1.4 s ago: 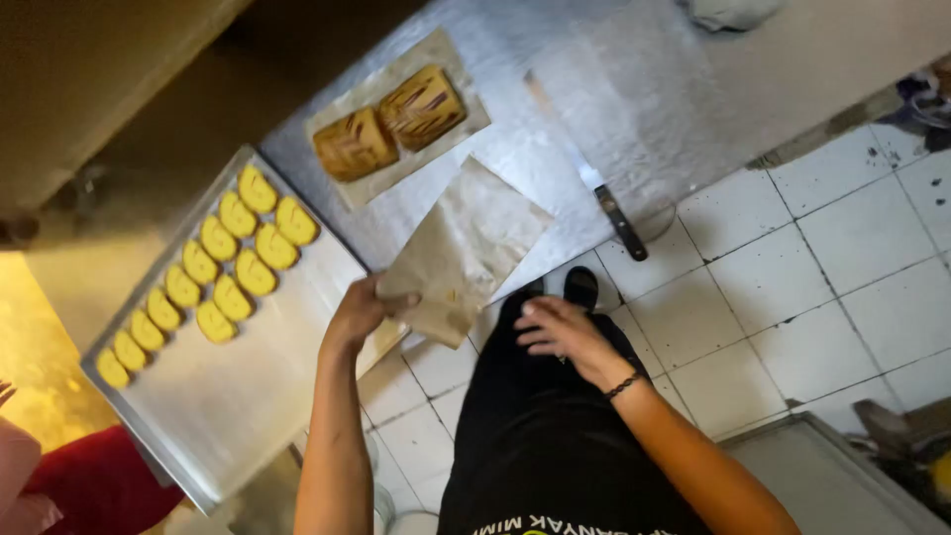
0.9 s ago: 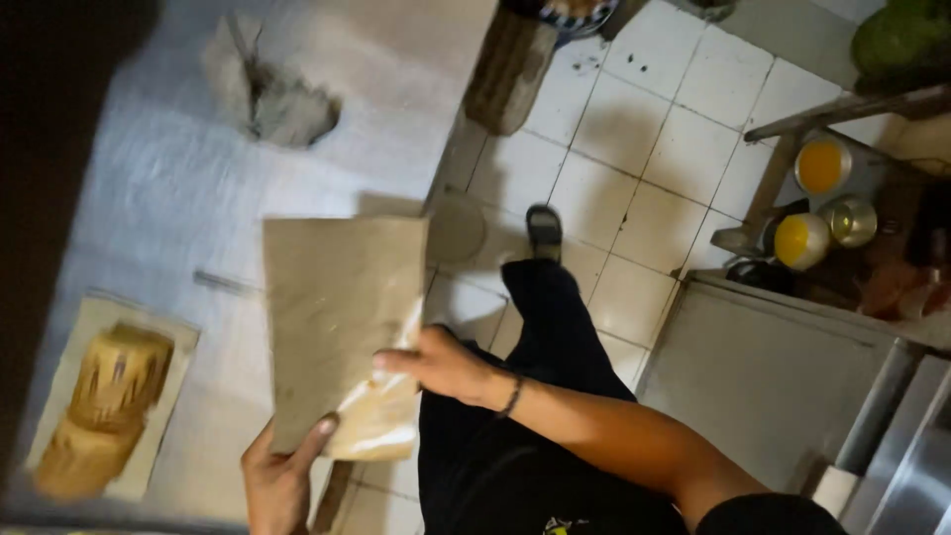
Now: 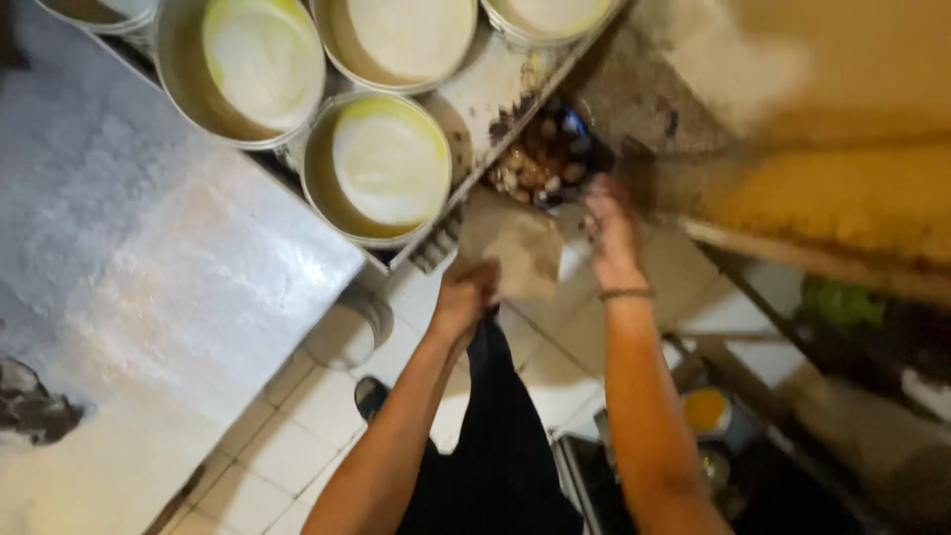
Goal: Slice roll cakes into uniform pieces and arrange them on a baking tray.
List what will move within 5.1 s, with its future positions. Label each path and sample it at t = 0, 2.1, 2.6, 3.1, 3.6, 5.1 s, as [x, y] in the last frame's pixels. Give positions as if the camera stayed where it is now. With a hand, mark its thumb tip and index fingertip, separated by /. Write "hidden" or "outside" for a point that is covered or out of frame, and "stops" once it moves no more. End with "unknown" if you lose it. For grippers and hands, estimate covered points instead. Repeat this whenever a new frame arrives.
empty brown parchment sheet: [510, 245] [864, 382] hidden hidden hidden hidden
long black-handled knife: outside outside outside outside [70, 494] outside
parchment cake liner: outside outside outside outside outside [137, 405]
patterned roll cake: outside outside outside outside outside [120, 450]
patterned roll cake: outside outside outside outside outside [143, 389]
right hand: [609, 196]/[589, 187] [787, 418]/[825, 427] unknown

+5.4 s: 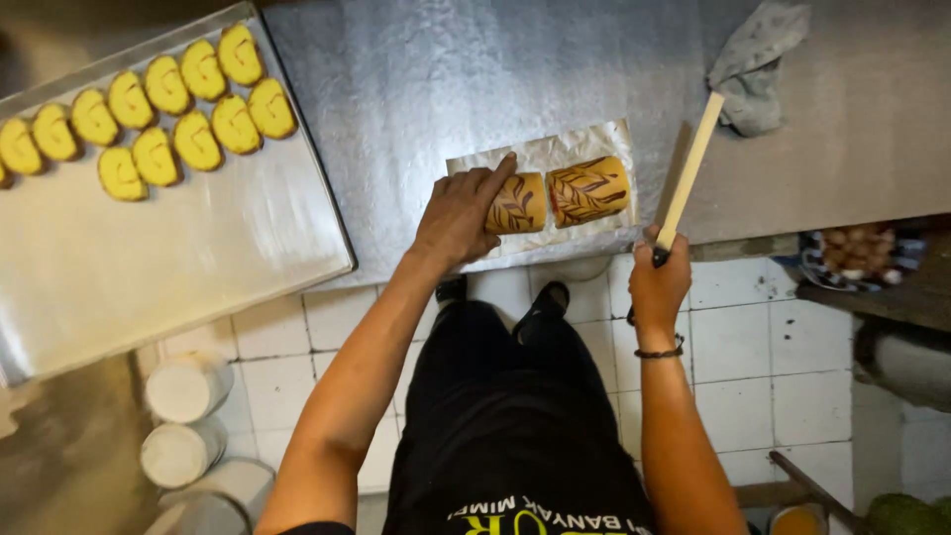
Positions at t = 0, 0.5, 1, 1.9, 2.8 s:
long black-handled knife: [682, 193] [591, 258] [515, 211] [512, 251] [511, 249]
parchment cake liner: [542, 193] [580, 191] stops
patterned roll cake: [513, 204] [551, 206] stops
patterned roll cake: [588, 192] [632, 186] stops
left hand: [498, 252]/[514, 162] [517, 260]/[509, 167] [515, 250]/[505, 174] [514, 238]/[504, 175] [509, 235]/[504, 179]
right hand: [645, 248]/[655, 237] [582, 303]/[587, 297] [522, 263]/[538, 269] [525, 301]/[538, 309] [525, 296]/[539, 303]

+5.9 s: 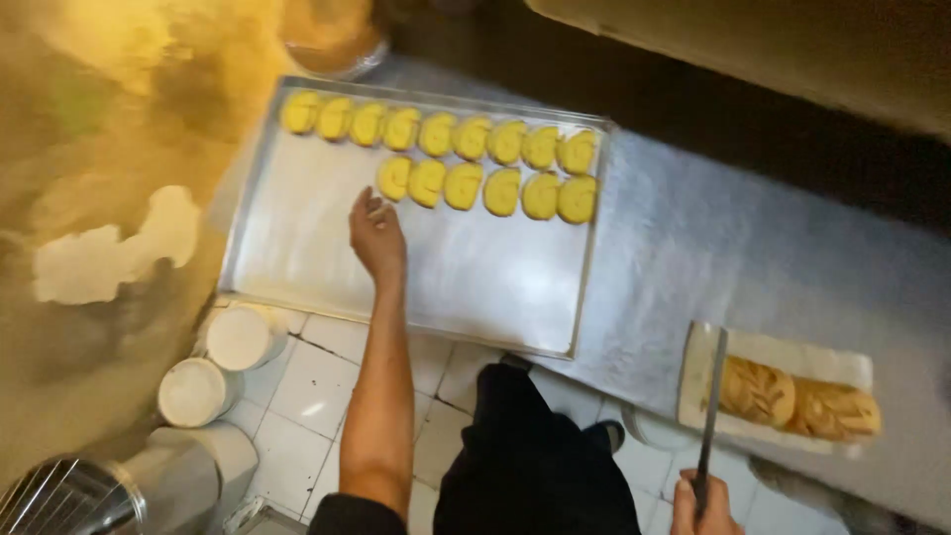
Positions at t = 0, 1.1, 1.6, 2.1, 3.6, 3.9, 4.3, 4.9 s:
long black-handled knife: hidden [702, 366] [698, 383] [688, 398] [682, 384] [665, 395] [703, 408] [726, 392]
yellow roll cake slice: hidden hidden hidden hidden [345, 193] [364, 172] stops
left hand: [393, 206]/[372, 189] [686, 393]/[707, 330] [687, 390]/[708, 337] [683, 390]/[704, 339] [351, 194]/[338, 175] [359, 176]/[337, 158] [366, 188]/[344, 165] [708, 420]/[730, 355]

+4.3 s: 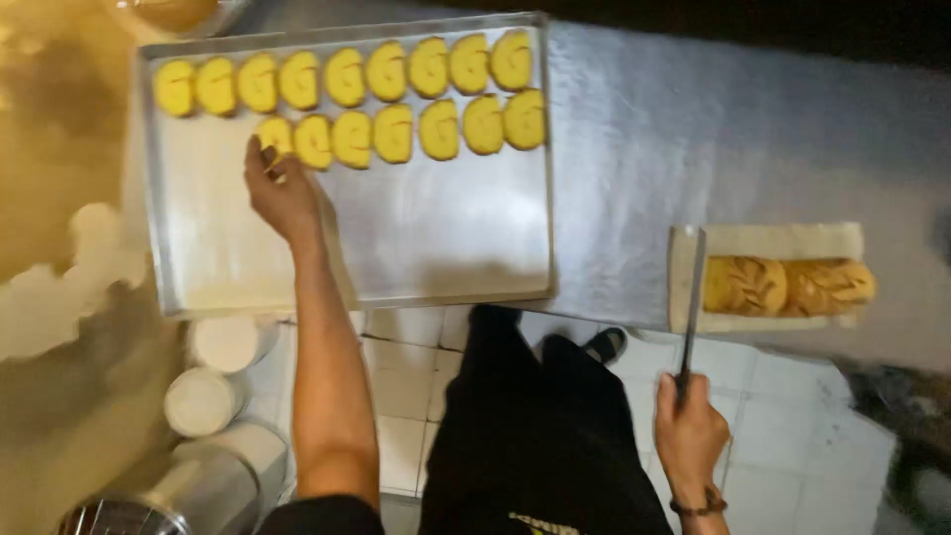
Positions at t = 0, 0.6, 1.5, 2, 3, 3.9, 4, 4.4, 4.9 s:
long black-handled knife: [691, 324] [714, 304] [693, 332] [685, 344] [671, 323] [694, 332] [698, 326] [700, 332] [715, 323]
yellow roll cake slice: hidden hidden hidden hidden [578, 258] [219, 155] [207, 163] stops
left hand: [293, 160]/[261, 139] [696, 336]/[713, 266] [692, 324]/[703, 268] [687, 323]/[698, 267] [562, 260]/[567, 224] [253, 156]/[229, 149] [250, 162]/[224, 150] [309, 187]/[281, 173] [668, 318]/[671, 259]
right hand: [664, 377]/[677, 387] [696, 361]/[707, 375] [673, 379]/[685, 394] [668, 384]/[679, 396] [659, 371]/[679, 384] [679, 385]/[697, 405] [682, 386]/[700, 407] [681, 392]/[699, 405] [699, 377]/[708, 392]

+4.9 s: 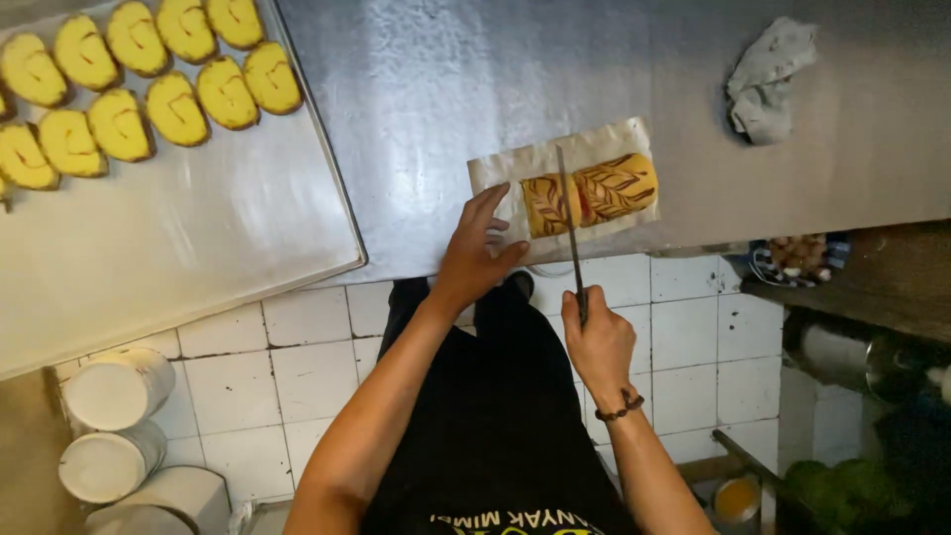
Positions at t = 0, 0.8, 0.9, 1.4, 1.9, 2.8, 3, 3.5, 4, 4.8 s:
long black-handled knife: [572, 238] [544, 204] [552, 231] [556, 232] [555, 232] [547, 246] [543, 246] [559, 211] [566, 224] [559, 262]
yellow roll cake slice: hidden hidden hidden hidden hidden [524, 210] [522, 203] [281, 202] outside outside
left hand: [523, 246]/[509, 186] [542, 231]/[531, 172] [542, 231]/[534, 173] [545, 230]/[537, 175] [545, 228]/[536, 178] [540, 229]/[531, 175] [540, 228]/[523, 170] [290, 204]/[285, 170] outside [123, 212]/[88, 199]
right hand: [569, 294]/[582, 305] [541, 265]/[555, 271] [545, 286]/[558, 296] [548, 278]/[565, 287] [548, 281]/[564, 291] [541, 290]/[558, 298] [539, 295]/[556, 306] [560, 279]/[585, 284] [578, 281]/[595, 289] [550, 315]/[566, 322]

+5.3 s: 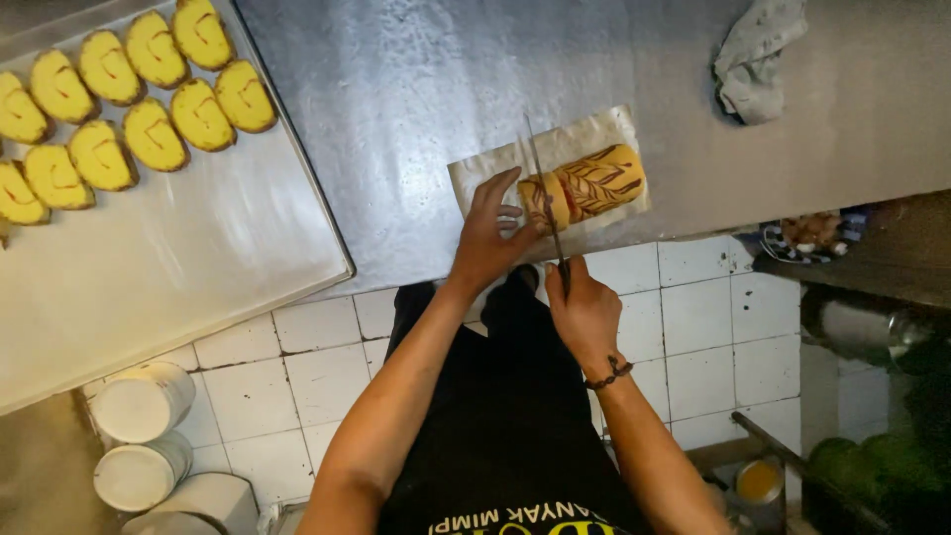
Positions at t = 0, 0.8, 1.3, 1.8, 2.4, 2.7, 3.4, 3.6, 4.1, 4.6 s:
long black-handled knife: [547, 205] [558, 261] [552, 246] [546, 232] [535, 243] [493, 239] [525, 229] [501, 241] [572, 258] [598, 240]
yellow roll cake slice: hidden hidden hidden hidden [497, 207] [393, 203] [70, 299] [211, 220] [302, 170] [302, 170]
left hand: [539, 229]/[518, 169] [539, 225]/[529, 177] [537, 224]/[528, 181] [535, 223]/[526, 179] [528, 230]/[503, 183] [412, 203]/[413, 173] [130, 284]/[116, 280] [259, 217]/[233, 204] [341, 180]/[291, 154] [416, 222]/[387, 185]
right hand: [550, 267]/[565, 276] [555, 310]/[572, 318] [547, 294]/[565, 304] [540, 281]/[558, 291] [533, 292]/[552, 299] [501, 286]/[526, 290] [527, 283]/[553, 289] [506, 299]/[531, 304] [569, 312]/[587, 322] [594, 293]/[608, 298]

